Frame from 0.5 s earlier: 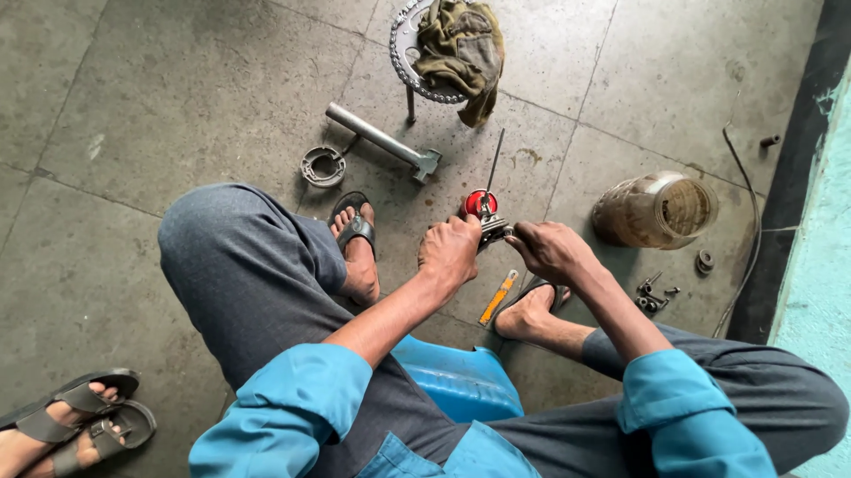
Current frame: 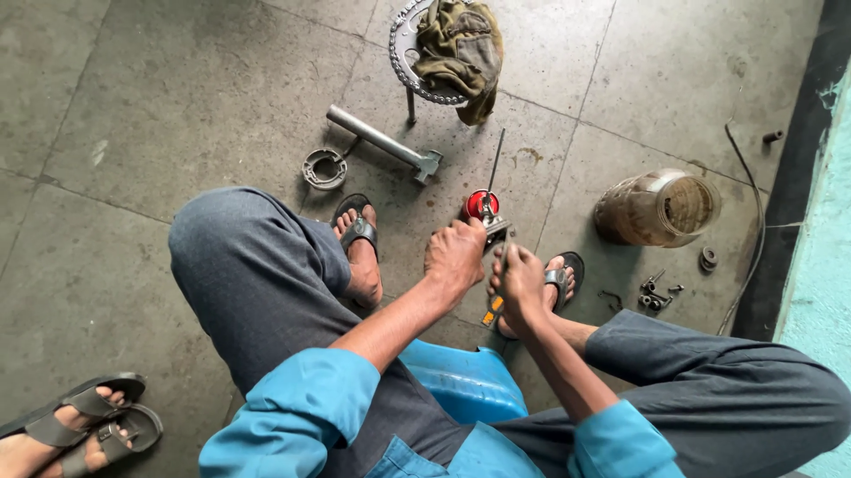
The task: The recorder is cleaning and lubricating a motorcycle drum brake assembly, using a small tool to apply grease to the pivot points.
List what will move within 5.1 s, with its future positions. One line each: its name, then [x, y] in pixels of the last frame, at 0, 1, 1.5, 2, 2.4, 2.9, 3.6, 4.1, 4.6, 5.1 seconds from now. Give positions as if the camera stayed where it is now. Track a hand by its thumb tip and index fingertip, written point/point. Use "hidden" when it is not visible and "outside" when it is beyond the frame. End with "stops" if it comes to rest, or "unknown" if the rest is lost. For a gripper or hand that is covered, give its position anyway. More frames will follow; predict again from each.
thin metal hand tool: [507, 248] [512, 234] [524, 223] [514, 227] [515, 255] [522, 229] [520, 237] [506, 266] [521, 229] [516, 234]
right hand: [512, 244]/[499, 258] [516, 237]/[519, 244] [527, 222]/[530, 230] [512, 229]/[519, 239] [523, 251]/[509, 266] [527, 229]/[534, 239] [517, 241]/[524, 248] [521, 258]/[502, 270] [524, 229]/[531, 234] [521, 224]/[517, 243]

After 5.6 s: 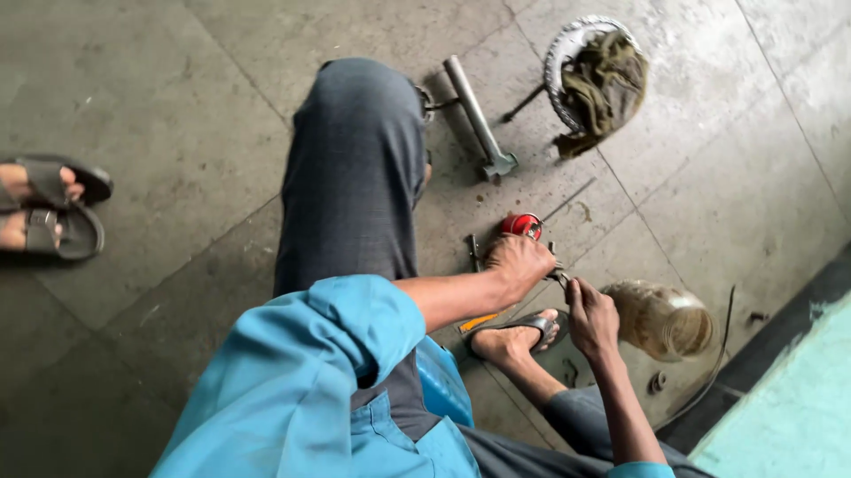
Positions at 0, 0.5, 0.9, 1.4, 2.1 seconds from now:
right hand: [574, 282]/[570, 297] [564, 269]/[573, 271] [562, 273]/[561, 283] [574, 275]/[558, 284] [568, 267]/[573, 276]

